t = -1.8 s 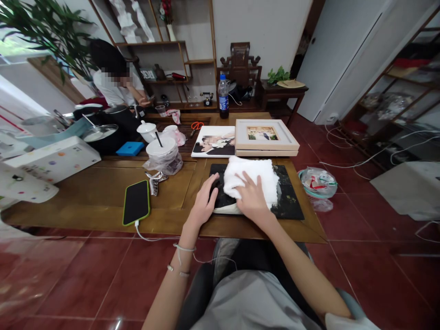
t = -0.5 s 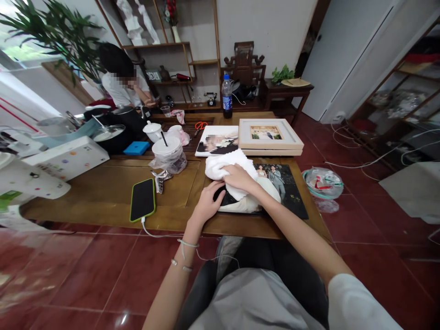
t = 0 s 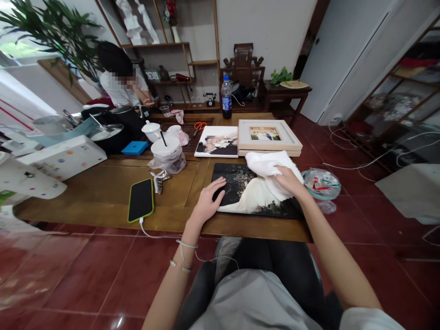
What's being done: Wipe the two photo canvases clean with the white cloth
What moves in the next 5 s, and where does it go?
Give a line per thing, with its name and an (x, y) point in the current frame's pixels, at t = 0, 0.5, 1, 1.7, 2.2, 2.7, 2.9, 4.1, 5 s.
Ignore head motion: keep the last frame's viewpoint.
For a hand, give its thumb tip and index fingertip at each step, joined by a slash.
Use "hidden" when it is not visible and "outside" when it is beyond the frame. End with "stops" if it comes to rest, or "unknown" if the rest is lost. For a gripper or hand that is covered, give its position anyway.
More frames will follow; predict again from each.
white cloth: (274, 171) (264, 179) (279, 180) (246, 200) (282, 208) (286, 182) (283, 168) (278, 173) (277, 205)
right hand: (272, 175)/(263, 171) (258, 193)/(248, 186) (273, 191)/(262, 182) (237, 224)/(226, 220) (285, 237)/(273, 237) (292, 193)/(283, 194) (286, 175)/(277, 175) (277, 185)/(268, 184) (289, 231)/(272, 231)

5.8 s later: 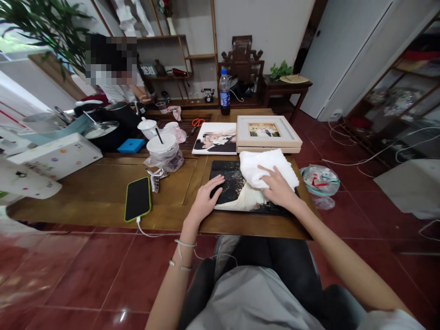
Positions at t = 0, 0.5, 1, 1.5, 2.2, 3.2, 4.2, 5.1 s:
white cloth: (268, 171) (265, 195) (257, 163) (263, 198) (251, 166) (255, 180) (293, 187) (284, 203)
left hand: (222, 188)/(227, 181) (222, 189)/(227, 181) (222, 188)/(227, 181) (222, 188)/(227, 181) (222, 188)/(227, 180) (215, 185)/(219, 172) (226, 192)/(228, 182) (226, 193)/(227, 181)
right hand: (267, 189)/(257, 185) (272, 224)/(251, 218) (255, 178)/(244, 173) (268, 228)/(250, 224) (248, 181)/(239, 176) (248, 199)/(238, 193) (297, 205)/(288, 206) (298, 233)/(287, 236)

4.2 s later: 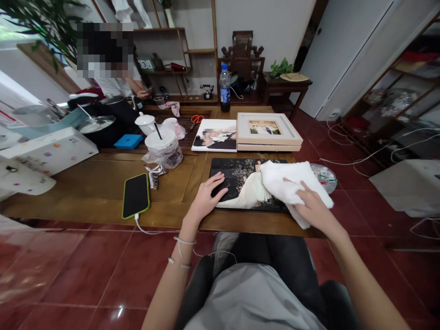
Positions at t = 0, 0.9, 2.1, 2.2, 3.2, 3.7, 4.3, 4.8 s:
white cloth: (294, 185) (285, 201) (274, 200) (271, 197) (268, 204) (255, 169) (264, 165) (287, 183)
right hand: (297, 203)/(289, 204) (299, 230)/(288, 233) (287, 230)/(269, 230) (285, 223)/(269, 224) (276, 234)/(257, 231) (252, 175)/(241, 175) (264, 171)/(255, 171) (290, 199)/(280, 200)

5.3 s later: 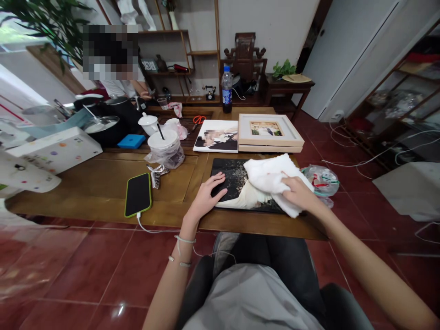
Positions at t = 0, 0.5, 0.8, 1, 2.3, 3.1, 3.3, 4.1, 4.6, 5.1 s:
white cloth: (278, 179) (280, 172) (280, 206) (270, 203) (259, 176) (260, 202) (259, 184) (275, 196) (284, 164) (297, 207)
right hand: (286, 192)/(280, 196) (283, 186)/(277, 188) (290, 237)/(278, 239) (282, 232)/(272, 235) (256, 190)/(245, 184) (260, 231)/(246, 228) (257, 202)/(243, 194) (281, 220)/(267, 216) (285, 172)/(276, 170) (301, 229)/(287, 230)

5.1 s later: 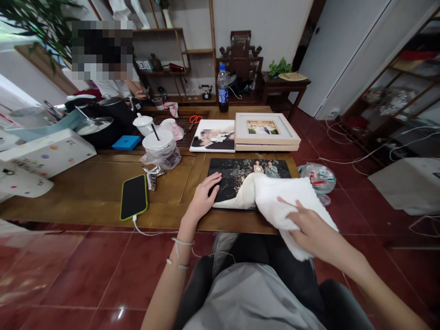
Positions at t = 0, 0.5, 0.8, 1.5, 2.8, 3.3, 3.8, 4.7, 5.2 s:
white cloth: (294, 205) (277, 174) (274, 168) (260, 176) (251, 166) (265, 201) (240, 193) (234, 168) (279, 172)
right hand: (298, 227)/(284, 228) (281, 181)/(270, 180) (271, 178)/(260, 178) (263, 187)/(253, 191) (243, 176)/(235, 169) (277, 223)/(257, 220) (234, 219)/(223, 214) (228, 174)/(218, 169) (277, 177)/(265, 172)

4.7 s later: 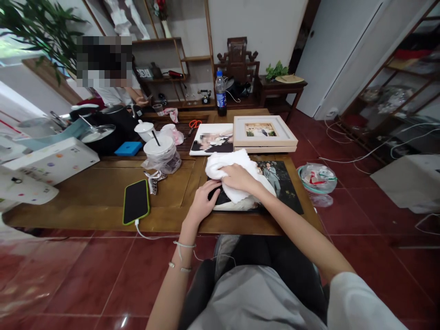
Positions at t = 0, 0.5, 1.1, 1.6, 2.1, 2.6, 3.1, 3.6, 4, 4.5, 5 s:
white cloth: (232, 171) (277, 173) (281, 203) (278, 177) (276, 189) (269, 192) (264, 178) (260, 198) (256, 170) (253, 203) (256, 178)
right hand: (227, 177)/(217, 171) (275, 178)/(263, 173) (295, 226)/(279, 225) (285, 181)/(277, 182) (288, 205)/(275, 204) (281, 205)/(271, 206) (266, 191)/(256, 188) (272, 215)/(260, 217) (257, 181)/(247, 175) (261, 227)/(243, 223) (256, 189)/(246, 184)

